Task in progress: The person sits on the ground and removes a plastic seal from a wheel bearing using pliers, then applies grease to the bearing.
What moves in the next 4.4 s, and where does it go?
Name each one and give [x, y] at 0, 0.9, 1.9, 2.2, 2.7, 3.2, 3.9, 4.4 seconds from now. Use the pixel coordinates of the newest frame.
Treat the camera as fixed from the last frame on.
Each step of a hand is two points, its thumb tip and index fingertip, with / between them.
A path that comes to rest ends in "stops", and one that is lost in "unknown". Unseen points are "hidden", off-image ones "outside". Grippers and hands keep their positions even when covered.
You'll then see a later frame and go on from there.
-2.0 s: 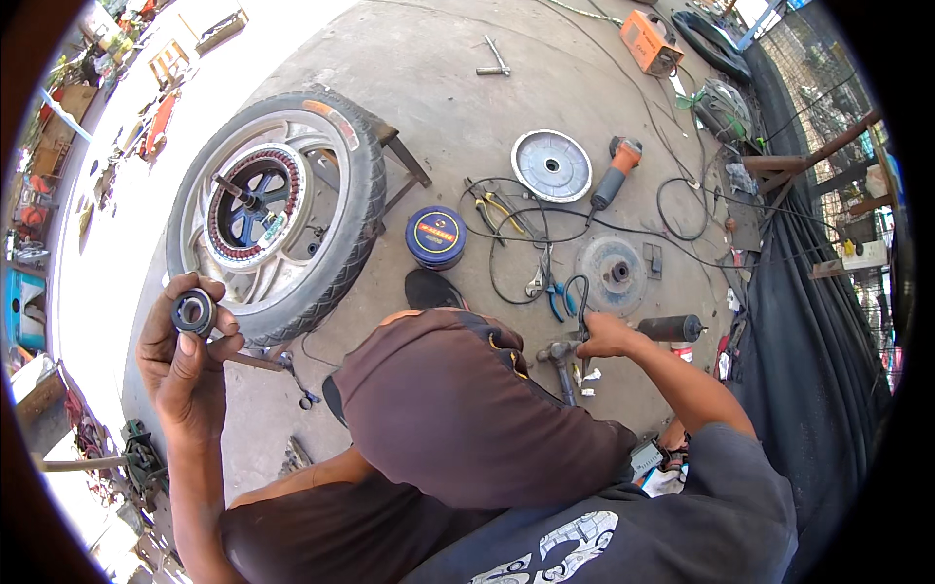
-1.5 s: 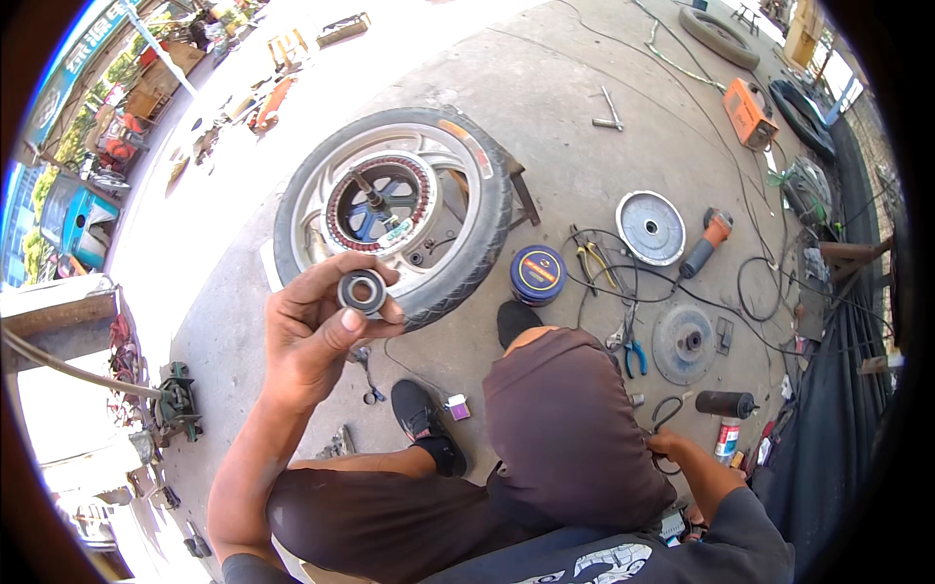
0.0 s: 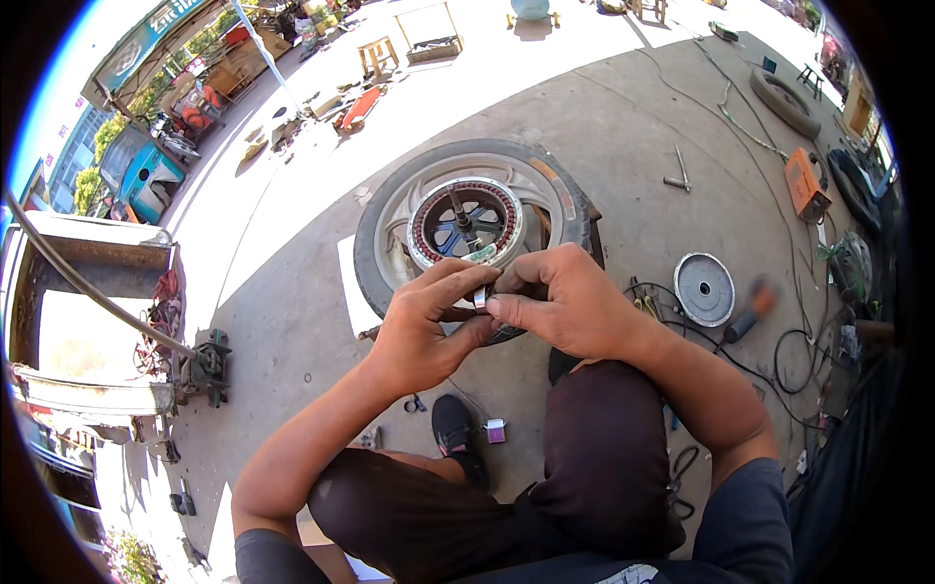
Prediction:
steel ball bearing: [481, 298] [481, 298] [502, 345] [502, 344] [497, 335] [494, 318] [488, 314] [484, 313]
black bearing seal ring: [507, 301] [534, 277] [528, 305] [523, 302] [520, 305] [513, 291] [506, 286] [501, 285]
blue grease tub lid: [596, 315] [596, 315] [596, 315] [596, 315] [592, 314] [592, 312] [590, 309] [634, 301]
left hand: [489, 320]/[499, 275] [489, 332]/[491, 271] [494, 385]/[517, 323] [494, 386]/[513, 325] [497, 372]/[508, 314] [496, 354]/[504, 295] [492, 351]/[501, 290] [492, 350]/[489, 289]
right hand: [497, 307]/[502, 306] [548, 273]/[544, 288] [541, 293]/[541, 304] [587, 258]/[585, 279] [599, 322]/[616, 292] [578, 336]/[604, 296] [575, 334]/[600, 286] [634, 292]/[629, 288]

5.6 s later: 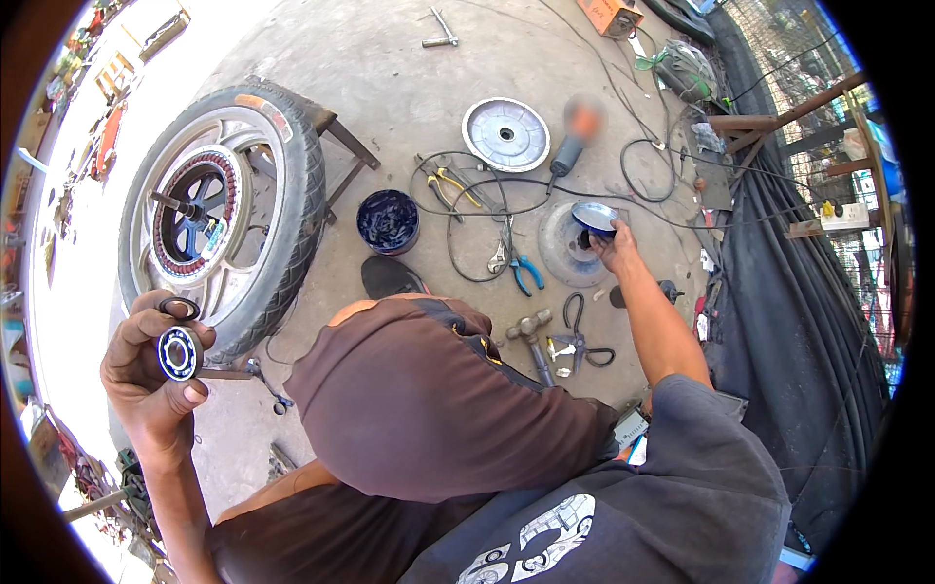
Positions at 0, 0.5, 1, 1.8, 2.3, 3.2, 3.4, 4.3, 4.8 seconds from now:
steel ball bearing: [178, 353] [182, 353] [189, 351] [207, 338] [179, 359] [183, 364] [185, 364] [182, 350] [159, 338]
black bearing seal ring: [178, 308] [183, 309] [192, 308] [204, 293] [376, 189] hidden hidden [390, 219] [278, 173]
left hand: [207, 392]/[170, 316] [212, 392]/[175, 318] [219, 394]/[181, 321] [233, 373]/[201, 310] [208, 391]/[175, 332] [204, 394]/[175, 341] [207, 397]/[177, 341] [195, 382]/[178, 325] [194, 380]/[151, 295]
right hand: [611, 218]/[602, 220] [611, 204]/[609, 208] [597, 204]/[595, 213] [224, 290]/[223, 277] [381, 187]/[386, 186] [391, 220]/[390, 222] [393, 224]/[391, 224] [392, 217]/[389, 211] [297, 181]/[294, 165]

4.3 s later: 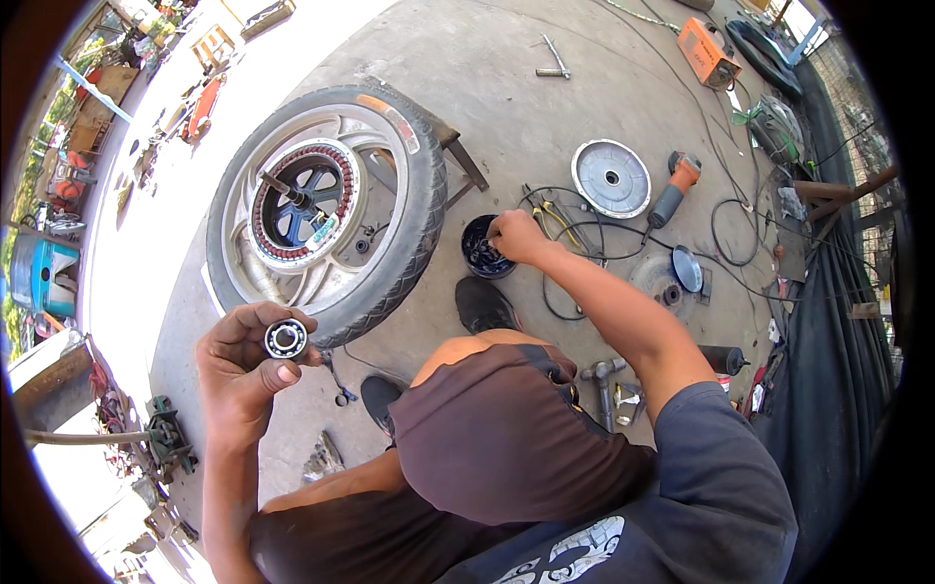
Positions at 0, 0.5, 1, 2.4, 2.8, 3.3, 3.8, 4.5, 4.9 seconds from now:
steel ball bearing: [285, 339] [271, 327] [254, 337] [249, 323] [250, 319] [266, 334] [266, 324] [173, 316] [178, 298]
black bearing seal ring: [489, 242] [421, 192] [281, 321] [293, 326] [304, 342] [291, 321] [287, 339] [324, 213] [353, 193]
left hand: [297, 374]/[282, 313] [303, 375]/[267, 283] [291, 380]/[231, 303] [287, 378]/[243, 288] [288, 365]/[237, 290] [304, 381]/[249, 305] [302, 367]/[250, 298] [196, 355]/[168, 293] [178, 341]/[178, 262]
right hand: [493, 240]/[490, 234] [441, 204]/[438, 187] [318, 329]/[321, 320] [360, 341]/[328, 330] [368, 336]/[342, 331] [334, 316]/[315, 311] [337, 338]/[308, 335] [341, 231]/[343, 214] [374, 208]/[369, 192]

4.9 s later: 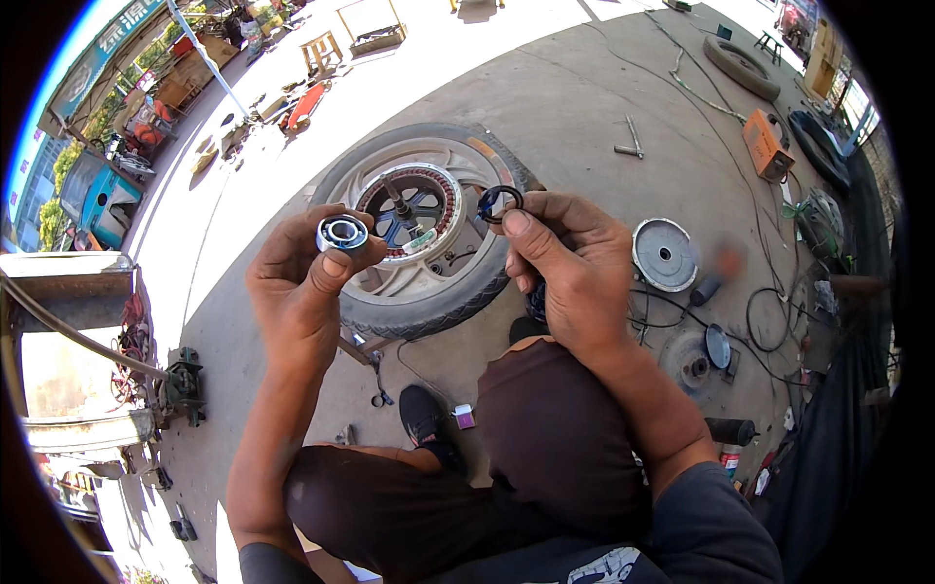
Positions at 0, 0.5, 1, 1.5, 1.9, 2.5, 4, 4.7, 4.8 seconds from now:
steel ball bearing: [342, 234] [372, 248] [402, 244] [407, 260] stops
black bearing seal ring: [500, 204] [473, 215] [487, 218] [464, 238] [454, 241] [438, 249] [442, 269] [425, 256] [425, 257]
left hand: [342, 259]/[340, 212] [360, 264]/[376, 216] [371, 242]/[419, 217] [381, 266]/[420, 223] [379, 261]/[419, 222] [378, 255]/[419, 226] [378, 261]/[407, 233] stops
right hand: [513, 217]/[508, 207] [489, 228]/[486, 226] [499, 228]/[497, 221] [484, 248]/[482, 234] [476, 252]/[482, 239] [464, 268]/[468, 252] [483, 292]/[477, 273] [461, 284]/[455, 265] [463, 286]/[455, 268]

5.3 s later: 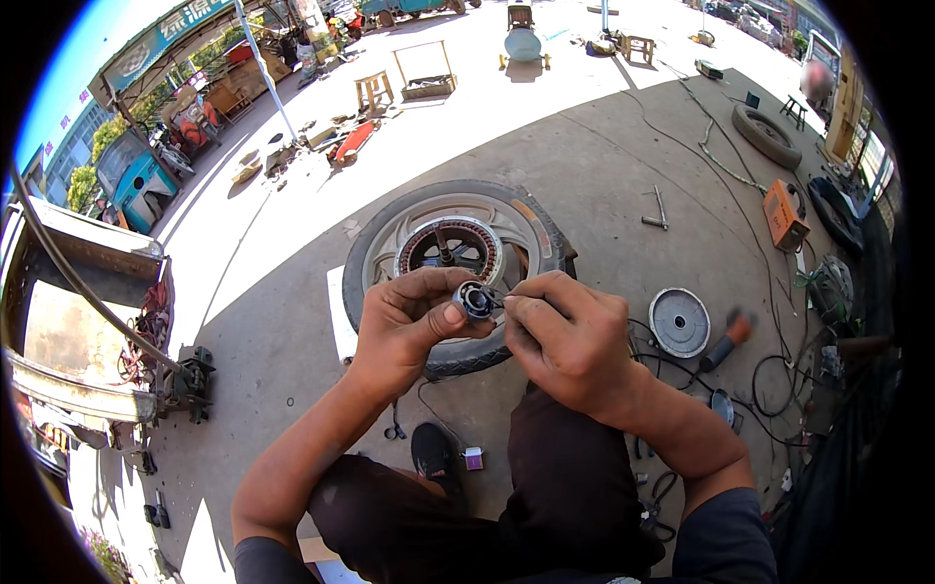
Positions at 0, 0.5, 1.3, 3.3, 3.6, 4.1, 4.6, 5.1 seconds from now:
left hand: [462, 307]/[472, 277] [460, 300]/[476, 274] [452, 299]/[468, 274] [448, 287]/[479, 270] [441, 283]/[472, 270] [443, 285]/[469, 271] stops
right hand: [519, 320]/[519, 307] [520, 315]/[523, 300] [529, 314]/[530, 299] [519, 310]/[518, 292] [522, 320]/[512, 298] [526, 303]/[530, 291] [517, 318]/[515, 304] [520, 303]/[521, 296]

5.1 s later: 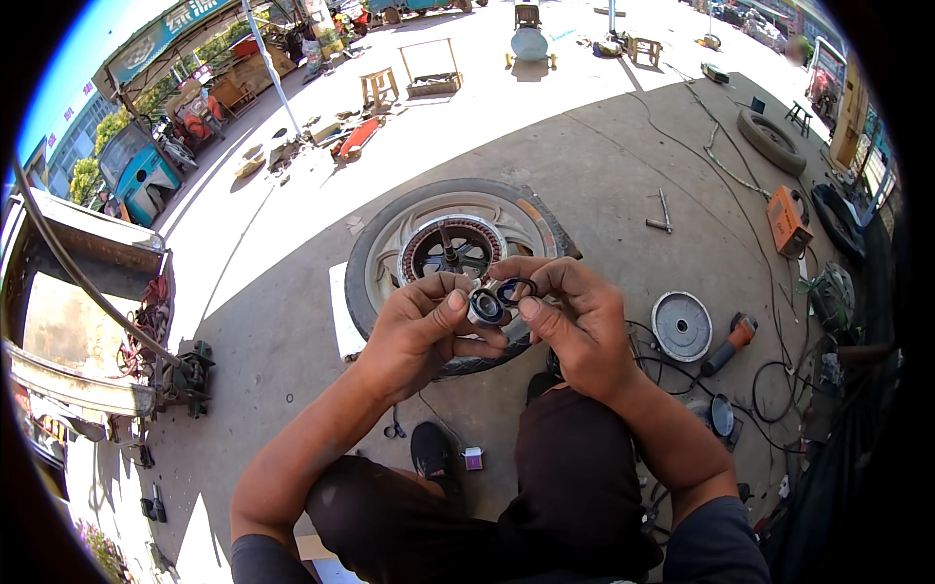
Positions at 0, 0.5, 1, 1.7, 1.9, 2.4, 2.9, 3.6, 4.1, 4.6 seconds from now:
steel ball bearing: [485, 307] [483, 300] [478, 291] [467, 287] [441, 294] [417, 299] [407, 308] [410, 307] [419, 309] [446, 305]
black bearing seal ring: [516, 292] [496, 314] [495, 312] [566, 281] [610, 286] [585, 348] hidden hidden [579, 345] [565, 285]
left hand: [456, 288]/[482, 288] [456, 284]/[485, 291] [463, 302]/[484, 289] [445, 287]/[475, 287] [419, 290]/[452, 290] [393, 292]/[422, 297] [386, 299]/[413, 304] [385, 296]/[417, 306] [395, 297]/[426, 306] [420, 284]/[454, 292]
right hand: [528, 306]/[529, 298] [508, 326]/[516, 321] [509, 319]/[511, 314] [578, 291]/[571, 285] [616, 296]/[615, 292] [588, 353]/[587, 350] [573, 357]/[571, 357] [571, 362]/[570, 362] [581, 347]/[583, 340] [579, 295]/[580, 288]

